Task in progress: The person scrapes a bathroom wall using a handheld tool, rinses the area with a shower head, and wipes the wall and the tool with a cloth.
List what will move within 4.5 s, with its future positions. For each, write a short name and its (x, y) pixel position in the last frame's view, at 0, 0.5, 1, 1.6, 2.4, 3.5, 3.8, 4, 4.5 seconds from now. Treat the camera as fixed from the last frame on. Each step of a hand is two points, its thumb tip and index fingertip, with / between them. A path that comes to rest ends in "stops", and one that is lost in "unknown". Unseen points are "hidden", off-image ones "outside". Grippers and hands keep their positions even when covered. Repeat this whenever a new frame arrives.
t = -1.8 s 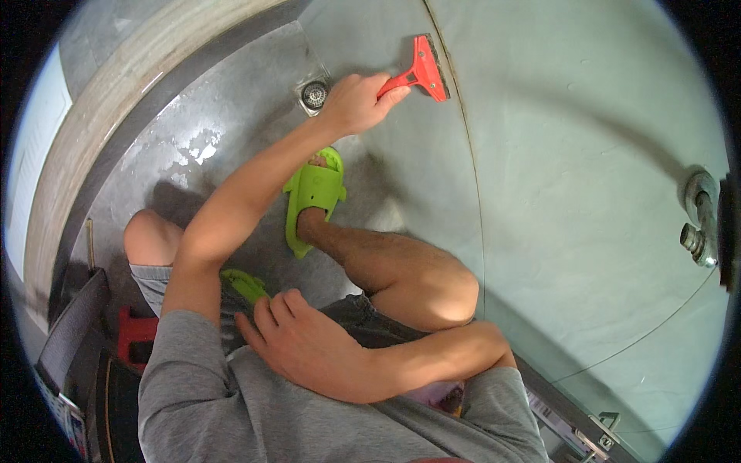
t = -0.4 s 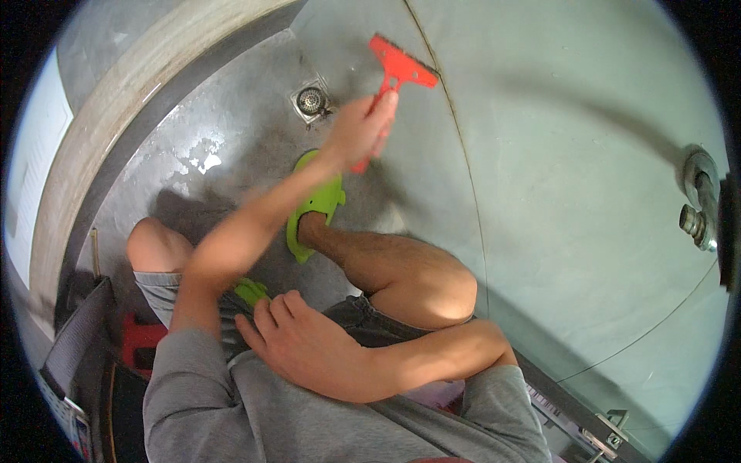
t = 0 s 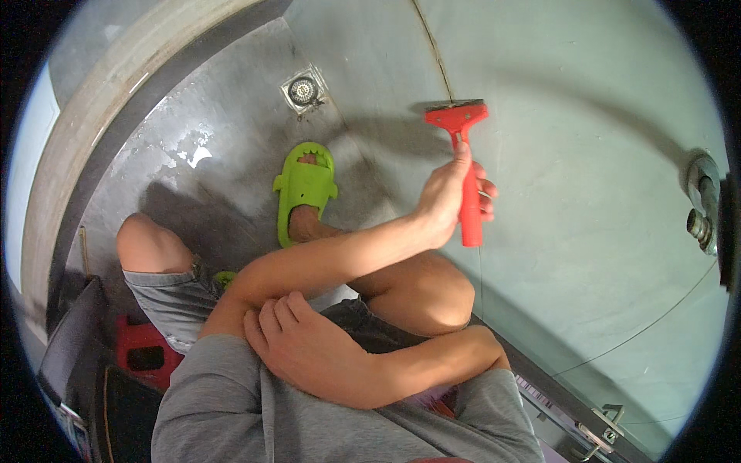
red handheld scraper: (462, 150) (447, 94) (457, 112) (417, 58) (412, 36) (322, 109) (257, 126) (240, 138) (219, 232)
left hand: (460, 141)/(481, 173) (440, 80)/(463, 124) (463, 97)/(470, 144) (419, 44)/(431, 90) (408, 17)/(426, 57) (325, 99)/(330, 129) (266, 127)/(263, 148) (249, 136)/(250, 150) (222, 239)/(234, 235)
right hand: (276, 343)/(262, 311) (275, 345)/(264, 310) (262, 345)/(245, 310) (255, 342)/(228, 302) (249, 337)/(224, 297) (254, 327)/(233, 299) (245, 328)/(229, 303) (238, 323)/(227, 302) (206, 328)/(207, 320)

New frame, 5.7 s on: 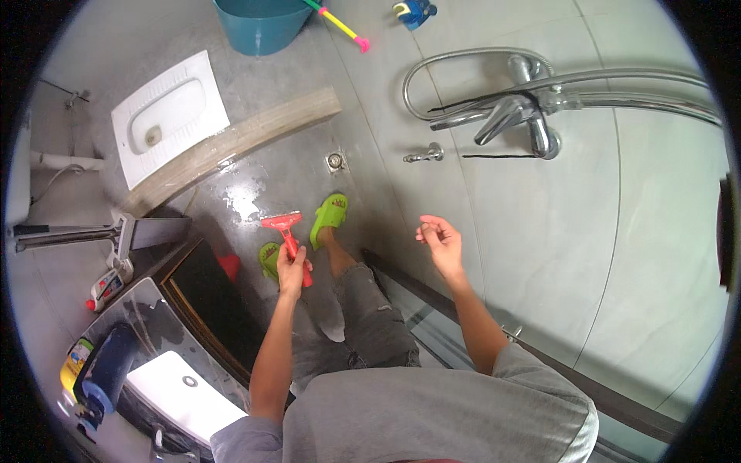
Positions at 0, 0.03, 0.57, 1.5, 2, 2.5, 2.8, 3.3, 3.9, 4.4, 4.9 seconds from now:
red handheld scraper: (289, 241) (289, 241) (281, 250) (235, 286) (233, 305) (246, 299) (272, 276) (263, 313) (284, 276) (308, 208) (280, 224)
chrome shower head: hidden hidden hidden hidden hidden (404, 88) (415, 75) (383, 74) (389, 69) (340, 172) (342, 201)
chrome faucet lever: (496, 123) (496, 123) (496, 123) (496, 123) (496, 123) (496, 123) (496, 123) (487, 119) (490, 117) (475, 123) (475, 123)
left hand: (303, 247)/(299, 242) (303, 248)/(299, 243) (295, 260)/(291, 251) (259, 287)/(255, 276) (251, 295)/(254, 296) (268, 303)/(267, 310) (285, 293)/(281, 290) (278, 321)/(279, 321) (300, 289)/(297, 287) (320, 215)/(312, 217) (290, 237)/(282, 239)
right hand: (425, 226)/(421, 220) (430, 225)/(426, 218) (497, 183)/(492, 170) unknown

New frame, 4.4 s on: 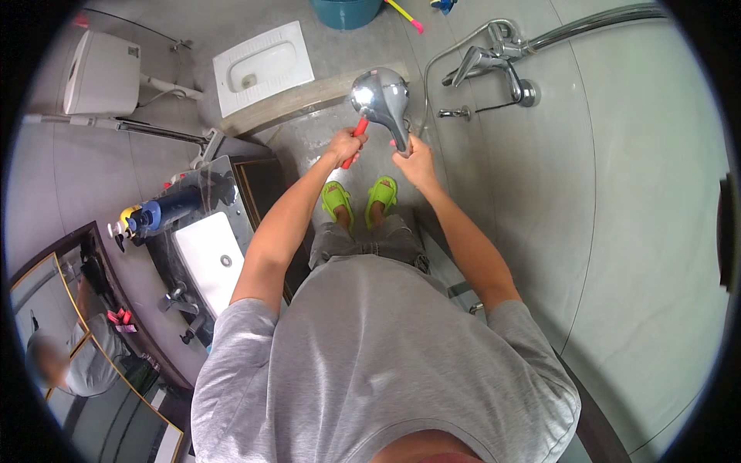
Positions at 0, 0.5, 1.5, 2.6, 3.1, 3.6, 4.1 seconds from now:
red handheld scraper: (360, 130) (339, 140) (319, 189) (315, 194) (302, 216) (305, 230) (311, 225)
chrome shower head: (383, 103) (389, 131) (405, 142) (387, 162) (336, 170) (323, 187) (338, 184)
left hand: (367, 135)/(363, 138) (344, 151)/(339, 153) (325, 197)/(324, 200) (320, 203)/(319, 207) (309, 225)/(307, 228) (312, 235)/(312, 240) (318, 230)/(318, 235)
right hand: (394, 152)/(400, 148) (401, 179)/(408, 171) (405, 189)/(414, 183) (394, 202)/(401, 198) (371, 196)/(371, 186) (364, 201)/(362, 194) (379, 201)/(376, 193)

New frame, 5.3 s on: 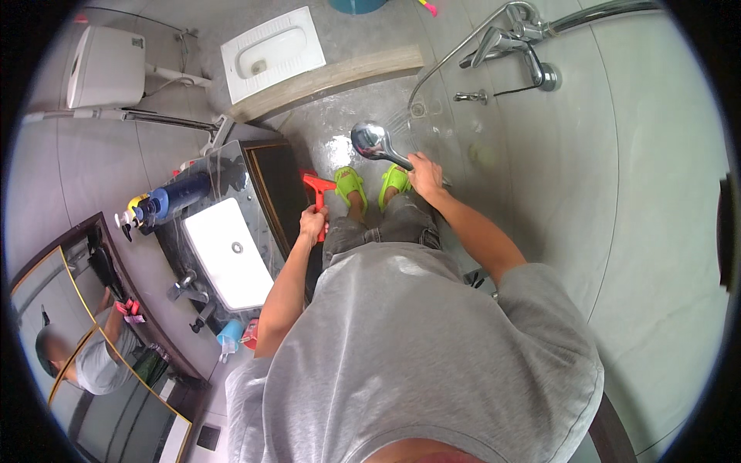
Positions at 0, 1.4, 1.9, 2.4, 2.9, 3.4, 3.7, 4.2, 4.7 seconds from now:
red handheld scraper: (320, 200) (340, 184) (345, 165) (335, 176) (334, 177) (332, 176) (327, 153) (340, 142) (335, 134)
chrome shower head: (375, 142) (362, 164) (374, 132) (366, 104) (347, 97) (343, 75) (353, 118) (366, 120) (381, 110)
left hand: (327, 206)/(328, 209) (350, 186)/(350, 188) (353, 174)/(352, 176) (344, 185)/(344, 186) (342, 185)/(343, 188) (342, 183)/(343, 186) (338, 159)/(340, 162) (351, 144)/(346, 142) (346, 143)/(345, 142)
right hand: (411, 172)/(411, 162) (403, 191)/(401, 178) (400, 175)/(407, 171) (376, 152)/(388, 152) (364, 142)/(375, 141) (355, 127)/(368, 126) (376, 154)/(388, 151) (392, 161)/(402, 159) (400, 157)/(411, 156)

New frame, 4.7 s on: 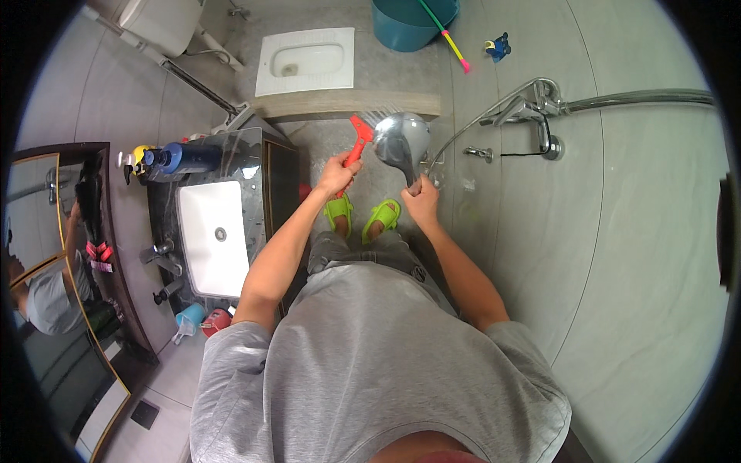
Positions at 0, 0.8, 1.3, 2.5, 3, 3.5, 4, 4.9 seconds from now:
red handheld scraper: (355, 152) (342, 173) (333, 196) (344, 191) (342, 192) (344, 187) (363, 181) (454, 210)
chrome shower head: (403, 142) (484, 73) outside hidden hidden hidden hidden hidden
dark-framed frosted glass door: (570, 452) (570, 452) (570, 452) (570, 452) (570, 452) (570, 452) (570, 452) (491, 449)
left hand: (363, 162)/(361, 162) (349, 182)/(348, 187) (340, 200)/(340, 207) (349, 198)/(347, 201) (348, 201)/(346, 204) (347, 197)/(346, 200) (364, 191)/(361, 195) (448, 214)/(441, 211)
right hand: (407, 189)/(417, 191) (477, 120)/(482, 112) (510, 39)/(526, 30) unknown

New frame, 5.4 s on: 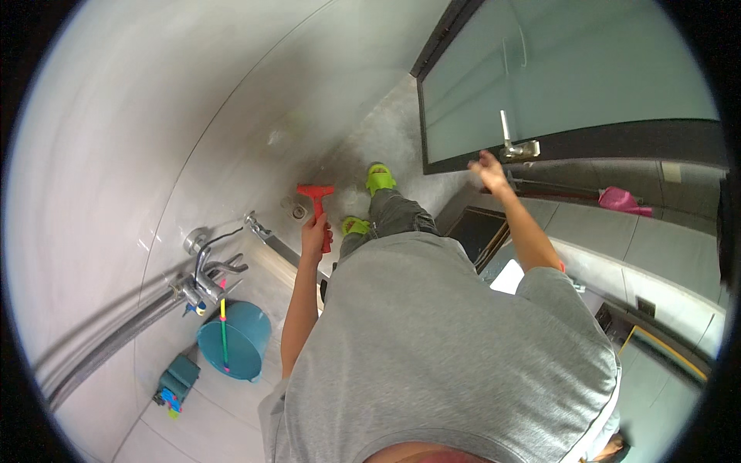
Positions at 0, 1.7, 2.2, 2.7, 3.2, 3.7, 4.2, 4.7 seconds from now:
red handheld scraper: (318, 208) (383, 140) (344, 183) (358, 149) (405, 28) (379, 28) stops
dark-framed frosted glass door: (567, 75) (552, 24) outside stops
left hand: (323, 215)/(325, 218) (389, 141)/(392, 146) (344, 176)/(346, 173) (354, 151)/(366, 147) (423, 42)/(402, 39) (446, 141)/(441, 141) (426, 142)/(420, 142) (433, 141)/(429, 141)
right hand: (471, 164)/(478, 151) (574, 108)/(566, 104) (473, 108)/(469, 104) (428, 115)/(420, 112) (421, 45)/(412, 41) (385, 38)/(389, 40) (377, 32)/(382, 32) (382, 31)/(388, 34)

